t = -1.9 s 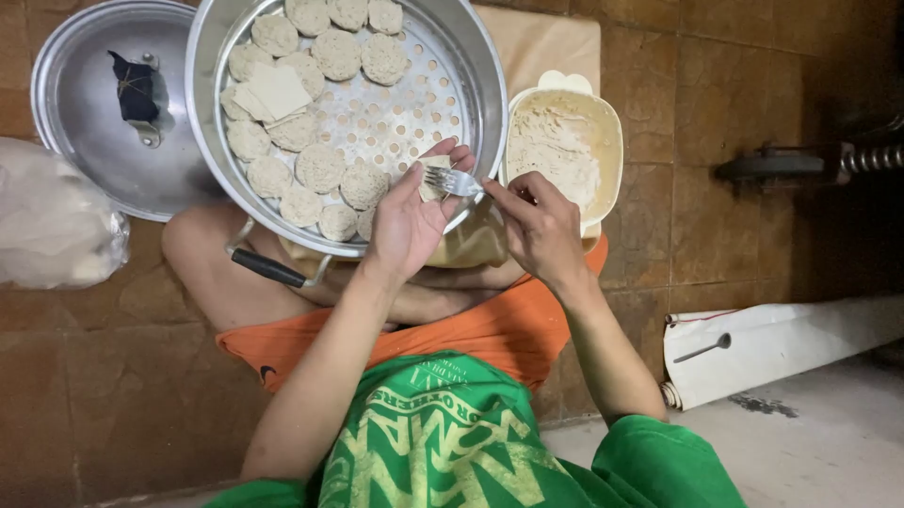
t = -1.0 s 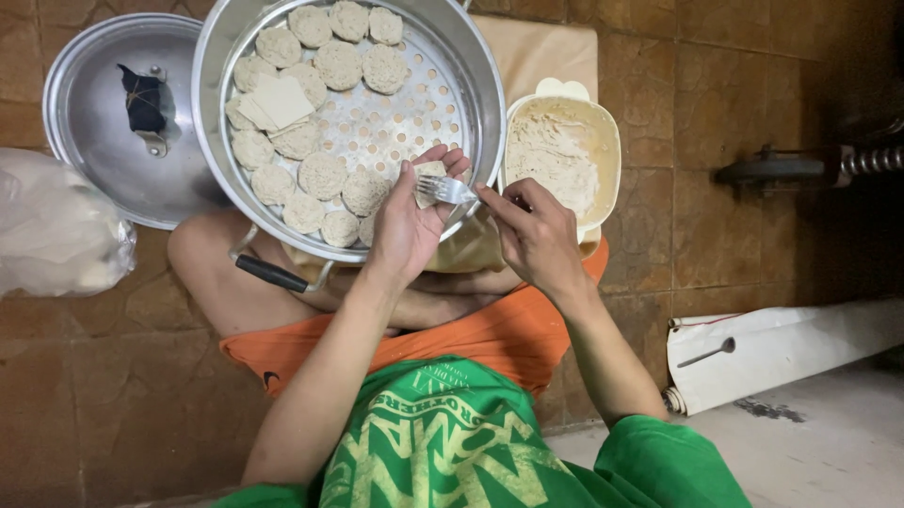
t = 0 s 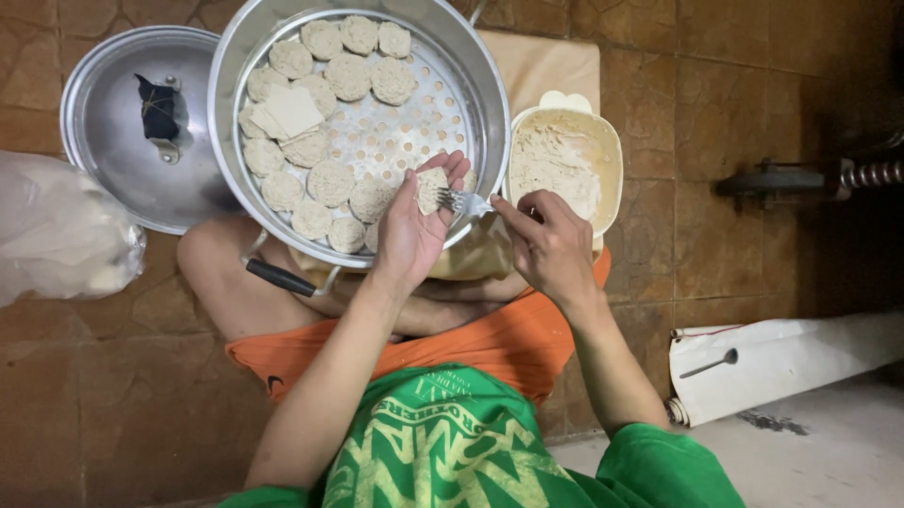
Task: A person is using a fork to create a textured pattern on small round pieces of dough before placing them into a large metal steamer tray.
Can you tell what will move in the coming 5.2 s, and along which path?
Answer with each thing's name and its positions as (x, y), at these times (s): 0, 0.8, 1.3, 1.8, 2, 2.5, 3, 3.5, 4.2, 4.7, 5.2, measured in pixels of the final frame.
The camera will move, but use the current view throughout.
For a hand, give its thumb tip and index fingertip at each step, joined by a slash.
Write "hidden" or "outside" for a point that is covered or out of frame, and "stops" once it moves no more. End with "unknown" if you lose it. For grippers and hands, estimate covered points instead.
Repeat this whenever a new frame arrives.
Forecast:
metal fork: (476, 205) (479, 202) (474, 199) (470, 199) (463, 204) (473, 195) (484, 194) (478, 206) (473, 206) (473, 209) (450, 214)
right hand: (514, 214)/(497, 209) (513, 214)/(500, 207) (512, 214)/(496, 205) (507, 213)/(489, 204) (503, 214)/(482, 207) (511, 207)/(494, 200) (520, 208)/(505, 198) (513, 215)/(498, 205) (514, 217)/(489, 207) (510, 223)/(494, 212) (487, 233)/(468, 223)

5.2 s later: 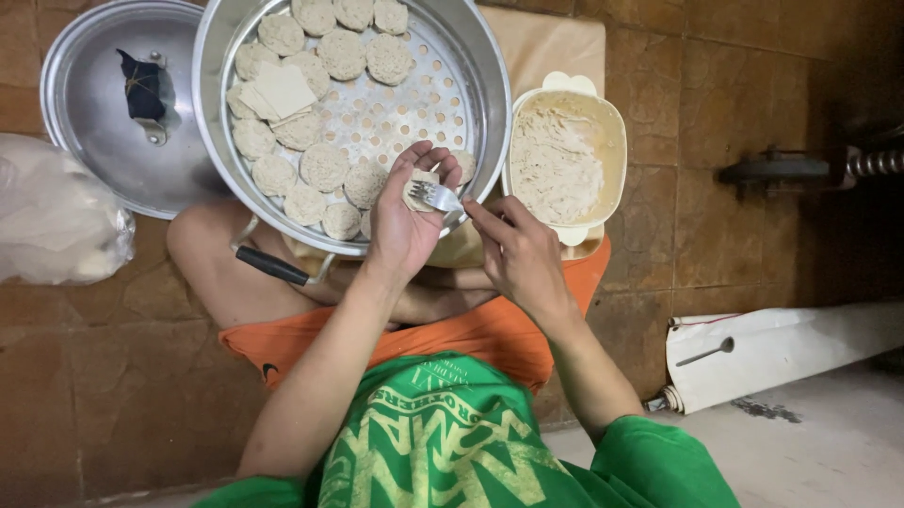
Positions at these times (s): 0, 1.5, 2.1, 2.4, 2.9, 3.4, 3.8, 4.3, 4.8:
metal fork: (448, 200) (463, 204) (475, 205) (450, 205) (468, 201) (461, 207) (457, 206) (462, 207) (459, 216)
right hand: (486, 221)/(467, 210) (503, 215)/(485, 206) (514, 216)/(496, 210) (488, 219)/(471, 211) (504, 217)/(489, 205) (501, 220)/(483, 210) (493, 225)/(474, 213) (498, 223)/(481, 211) (501, 228)/(481, 222)

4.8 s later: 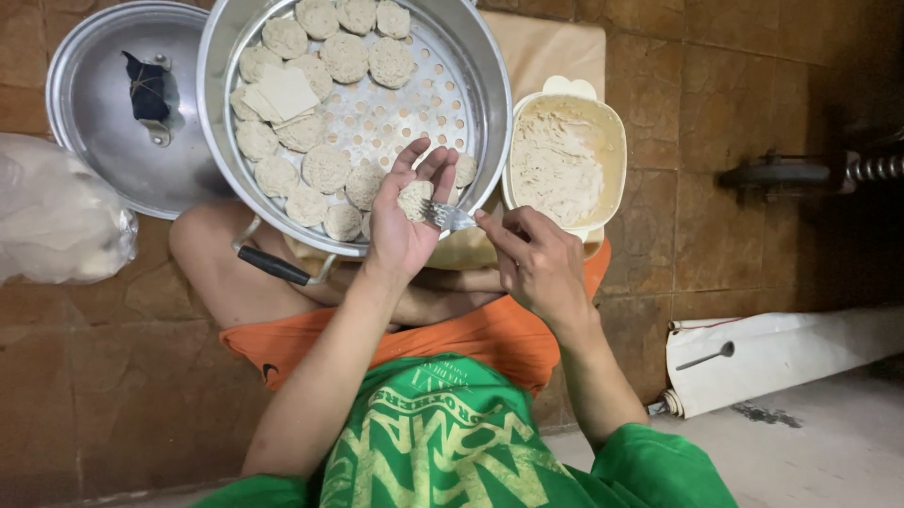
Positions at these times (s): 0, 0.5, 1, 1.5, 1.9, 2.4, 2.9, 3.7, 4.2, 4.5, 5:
metal fork: (460, 219) (463, 224) (475, 216) (473, 209) (450, 214) (444, 215) (467, 211) (483, 215) (475, 221) (475, 212) (470, 217)
left hand: (415, 175)/(425, 143) (412, 180)/(420, 150) (417, 174)/(433, 148) (420, 178)/(437, 148) (426, 182)/(437, 151) (420, 179)/(429, 151) (412, 170)/(449, 146) (423, 176)/(451, 155) (418, 180)/(441, 150) stops
right hand: (502, 231)/(482, 225) (501, 234)/(484, 230) (512, 228)/(497, 220) (515, 220)/(497, 212) (485, 231)/(470, 223) (478, 235)/(464, 225) (507, 222)/(488, 216) (519, 232)/(505, 220) (508, 233)/(497, 225) (514, 224)/(499, 218) (509, 228)/(494, 223)

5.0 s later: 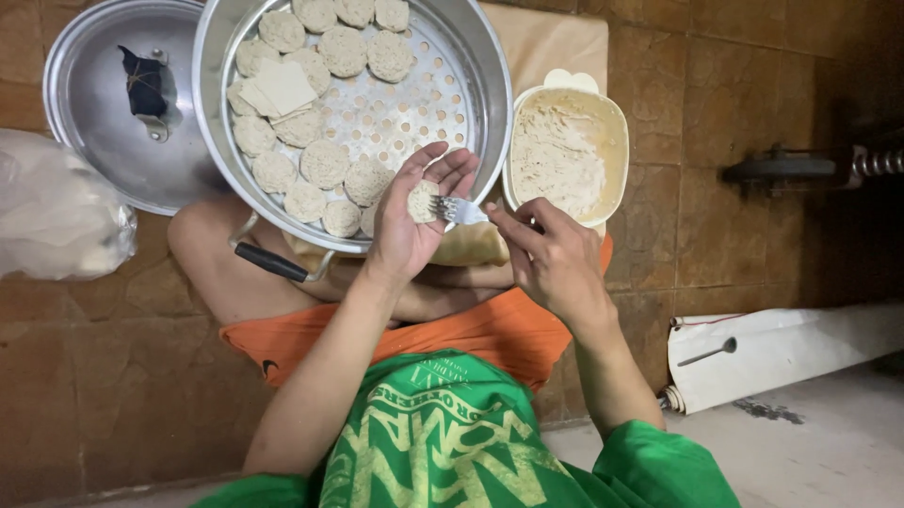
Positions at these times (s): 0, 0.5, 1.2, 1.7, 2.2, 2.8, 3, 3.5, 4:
metal fork: (469, 213) (467, 224) (469, 212) (474, 208) (448, 211) (463, 210) (466, 207) (468, 206) (461, 212)
left hand: (421, 172)/(443, 146) (419, 177)/(435, 145) (419, 178)/(431, 143) (423, 169)/(452, 145) (416, 164)/(442, 140) (411, 173)/(426, 136) (406, 168)/(435, 136) stops
right hand: (509, 224)/(493, 220) (506, 234)/(492, 231) (509, 226)/(494, 222) (514, 217)/(499, 211) (486, 226)/(469, 218) (499, 227)/(484, 215) (508, 217)/(492, 213) (507, 218)/(489, 210) (497, 229)/(480, 217)

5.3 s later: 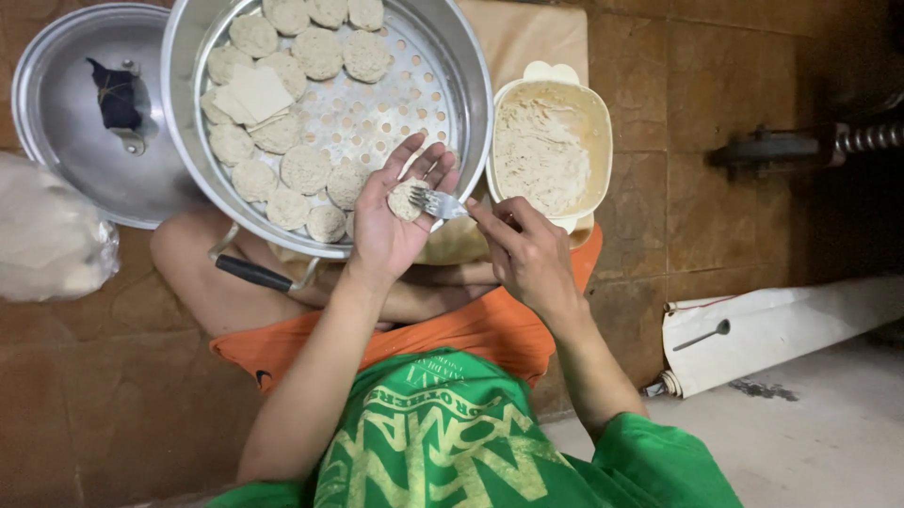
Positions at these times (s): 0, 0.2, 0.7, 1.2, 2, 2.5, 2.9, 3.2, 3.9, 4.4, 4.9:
metal fork: (449, 206) (459, 201) (593, 170) (563, 145) (581, 146) (563, 140) (559, 136) (562, 132) (560, 129) (558, 124) (545, 153)
small dough piece with filling: (407, 199) (404, 198) (409, 197) (411, 194) (409, 194) (411, 196) (410, 196) (412, 196) (414, 195) (425, 199) (423, 197)
left hand: (398, 168)/(420, 137) (397, 170)/(414, 139) (395, 171)/(416, 140) (399, 169)/(418, 140) (397, 167)/(418, 139) (402, 172)/(421, 142) (397, 166)/(419, 140) (396, 164)/(424, 140) (397, 164)/(428, 139) (411, 166)/(443, 146) (409, 164)/(444, 143)
right hand: (491, 221)/(474, 213) (501, 215)/(478, 207) (627, 191)/(636, 208) (597, 140)/(596, 155) (609, 155)/(615, 163) (593, 148)/(596, 158) (575, 138)/(587, 156) (573, 144)/(586, 156) (577, 140)/(584, 150) (572, 143)/(574, 151) (562, 174)/(557, 164)

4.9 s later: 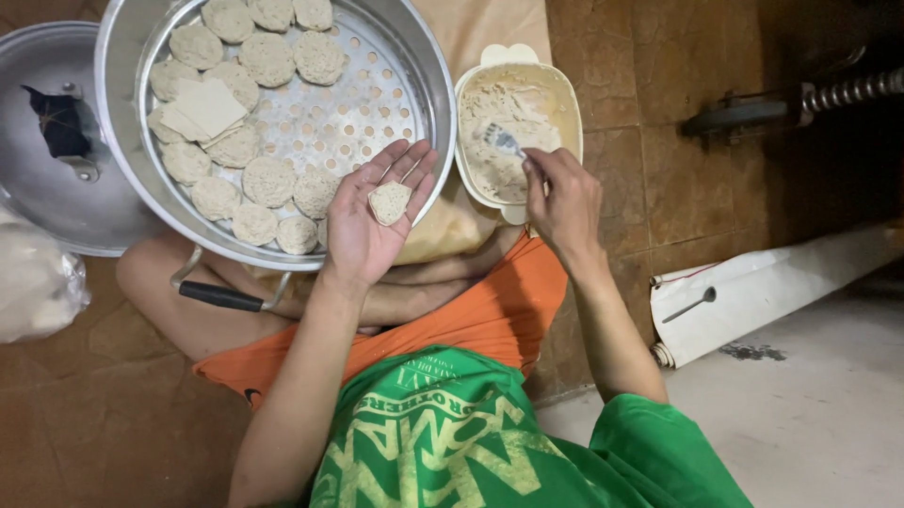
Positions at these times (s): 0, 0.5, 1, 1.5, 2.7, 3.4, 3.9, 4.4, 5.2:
metal fork: (510, 144) (422, 191) (417, 208) (424, 209) (415, 206) (420, 216) (421, 211) (412, 207) (411, 214)
left hand: (369, 169)/(403, 144) (362, 167)/(401, 141) (381, 177)/(397, 144) (372, 171)/(390, 144) (360, 168)/(386, 146) (365, 174)/(379, 145) (372, 186)/(392, 139) (365, 174)/(381, 140) (380, 181)/(393, 148)
right hand: (529, 164)/(523, 153) (456, 209)/(442, 190) (446, 213)/(433, 204) (455, 211)/(445, 208) (445, 213)/(432, 209) (452, 220)/(438, 218) (457, 207)/(437, 206) (453, 207)/(432, 206) (459, 208)/(428, 206)

